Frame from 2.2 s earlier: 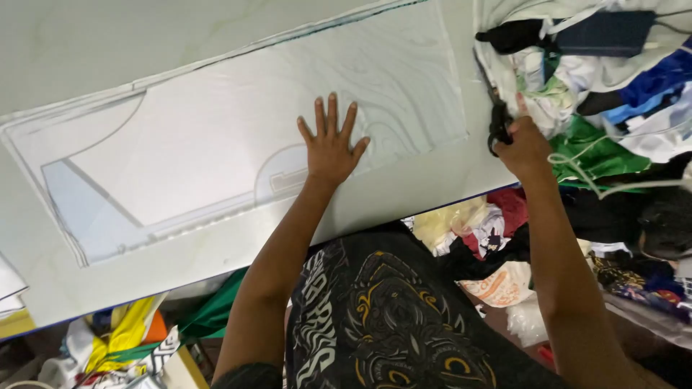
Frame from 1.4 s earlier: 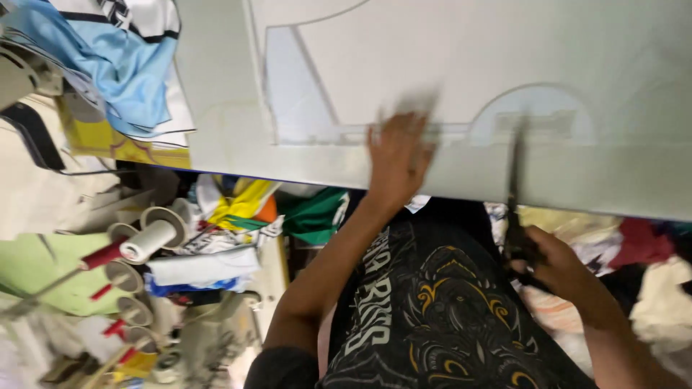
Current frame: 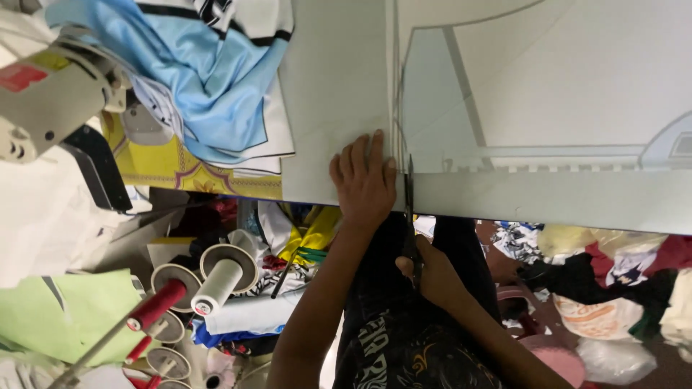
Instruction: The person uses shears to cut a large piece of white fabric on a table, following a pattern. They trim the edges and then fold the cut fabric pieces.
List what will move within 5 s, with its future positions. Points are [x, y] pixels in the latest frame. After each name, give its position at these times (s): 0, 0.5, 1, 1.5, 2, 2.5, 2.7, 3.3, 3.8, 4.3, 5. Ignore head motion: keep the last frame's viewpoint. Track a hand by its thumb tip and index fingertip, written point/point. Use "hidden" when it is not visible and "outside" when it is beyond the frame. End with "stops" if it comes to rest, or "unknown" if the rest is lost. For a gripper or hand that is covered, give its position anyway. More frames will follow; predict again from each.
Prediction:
black tailor's shears: [410, 225] [410, 226] [413, 222] [418, 210] [420, 198] [418, 203] [412, 218] [379, 187] [373, 163] [369, 158] [370, 156]
left hand: [393, 160]/[380, 132] [392, 161]/[378, 133] [391, 161]/[376, 133] [388, 160]/[374, 133] [385, 159]/[372, 133] [383, 158]/[372, 131] [374, 152]/[370, 125] [406, 93]/[418, 59] [406, 96]/[415, 54] stops
right hand: [398, 253]/[412, 262] [393, 254]/[408, 265] [390, 255]/[411, 266] [406, 242]/[420, 253] [417, 233]/[425, 246] [417, 237]/[423, 251] [412, 258]/[413, 264] [359, 215]/[347, 223] [353, 182]/[330, 199] [343, 172]/[322, 191] [347, 168]/[323, 188]

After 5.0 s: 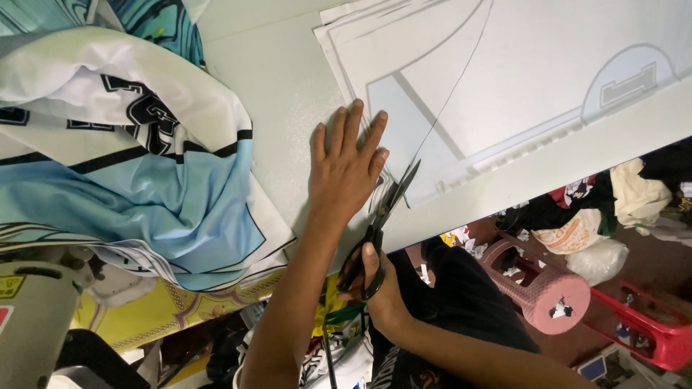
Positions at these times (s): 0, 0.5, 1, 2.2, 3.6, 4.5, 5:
black tailor's shears: [381, 218] [389, 205] [399, 191] [399, 196] [424, 156] [438, 135] [449, 117]
right hand: [369, 242]/[347, 267] [372, 228]/[359, 257] [384, 212]/[366, 238] [392, 216]/[367, 246] [421, 165]/[398, 201] [435, 138]/[412, 179] [447, 123]/[425, 165]

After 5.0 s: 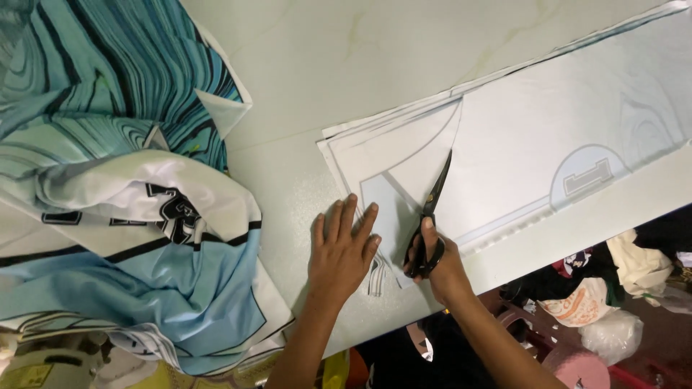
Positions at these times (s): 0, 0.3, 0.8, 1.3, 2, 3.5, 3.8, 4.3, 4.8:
black tailor's shears: [430, 209] [440, 197] [449, 190] [453, 184] [461, 173] [469, 143] [481, 147] [551, 158] [660, 123]
small triangular white fabric offcut: [387, 171] [387, 171] [387, 171] [387, 171] [387, 171] [387, 171] [389, 171] [363, 141] [322, 125]
left hand: [380, 239]/[376, 207] [381, 239]/[377, 207] [381, 239]/[377, 206] [380, 239]/[376, 206] [381, 238]/[377, 206] [380, 238]/[377, 206] [379, 237]/[372, 205] [378, 179]/[373, 144] [409, 285]/[391, 286]
right hand: [428, 214]/[413, 248] [438, 201]/[420, 238] [449, 199]/[436, 235] [452, 194]/[440, 228] [461, 179]/[451, 218] [474, 147]/[467, 187] [502, 153]/[482, 190] [576, 177]/[542, 201] [676, 140]/[651, 164]

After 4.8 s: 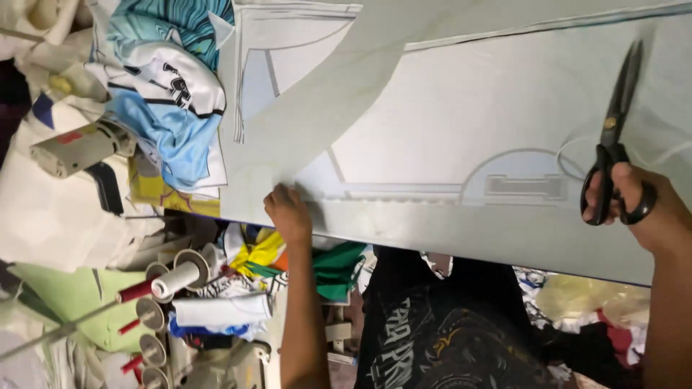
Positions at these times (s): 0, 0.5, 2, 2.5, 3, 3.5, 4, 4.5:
black tailor's shears: [612, 135] [621, 231] [650, 305] [639, 271] [659, 271] [644, 263] [647, 247] [653, 239]
large white printed fabric panel: [519, 119] [563, 125] [480, 138] stops
left hand: [292, 190]/[282, 186] [295, 181]/[286, 181] [477, 170]/[465, 137] [605, 205]/[601, 164] [612, 211]/[601, 165] stops
right hand: [613, 160]/[593, 187] [624, 257]/[617, 279] [654, 364]/[653, 355] [615, 309]/[635, 311] [633, 304]/[649, 313] [623, 294]/[626, 304] [631, 281]/[634, 285] [629, 274]/[635, 281]

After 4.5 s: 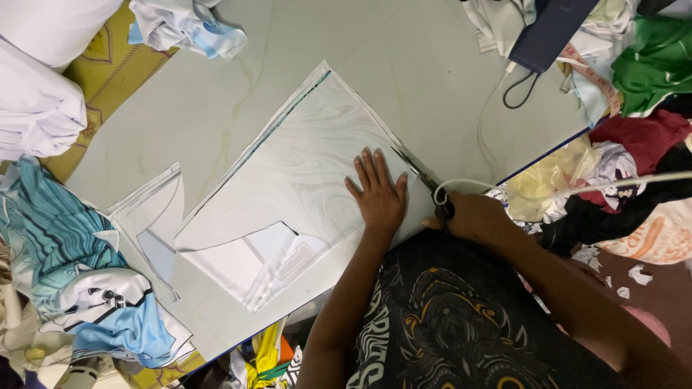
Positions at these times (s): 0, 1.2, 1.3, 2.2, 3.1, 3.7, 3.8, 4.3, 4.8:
black tailor's shears: [428, 183] [414, 164] [410, 161] [397, 145] [387, 134] [379, 128] [376, 125] [370, 118] [361, 107]
right hand: [425, 220]/[450, 211] [402, 198]/[433, 194] [417, 192]/[430, 184] [412, 178]/[419, 174] [401, 168]/[408, 175] [396, 159]/[404, 168] [390, 159]/[399, 170] [381, 146]/[391, 158] [348, 135]/[380, 135]

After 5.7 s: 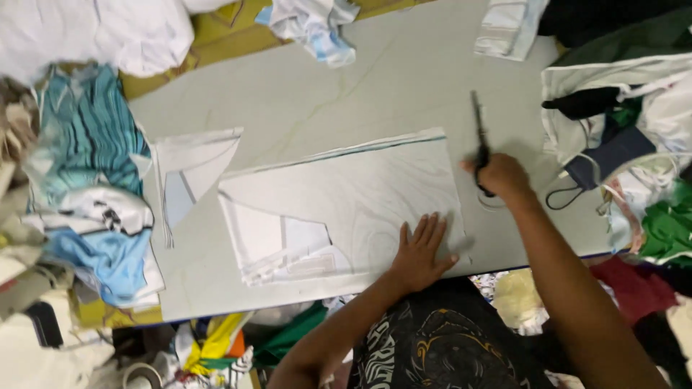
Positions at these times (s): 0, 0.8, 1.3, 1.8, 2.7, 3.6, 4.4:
black tailor's shears: [481, 146] [509, 165] [509, 165] [509, 165] hidden hidden hidden
large white printed fabric panel: [341, 207] [359, 201] [304, 166] [290, 168] stops
left hand: [459, 258]/[444, 220] [295, 156]/[265, 151] [291, 90]/[268, 68] [387, 222]/[382, 185] [461, 271]/[456, 238] [454, 263]/[437, 233] [456, 265]/[445, 235]
right hand: [464, 165]/[482, 172] [423, 222]/[432, 194] [346, 268]/[366, 243] [405, 333]/[417, 321] outside/[429, 380] stops

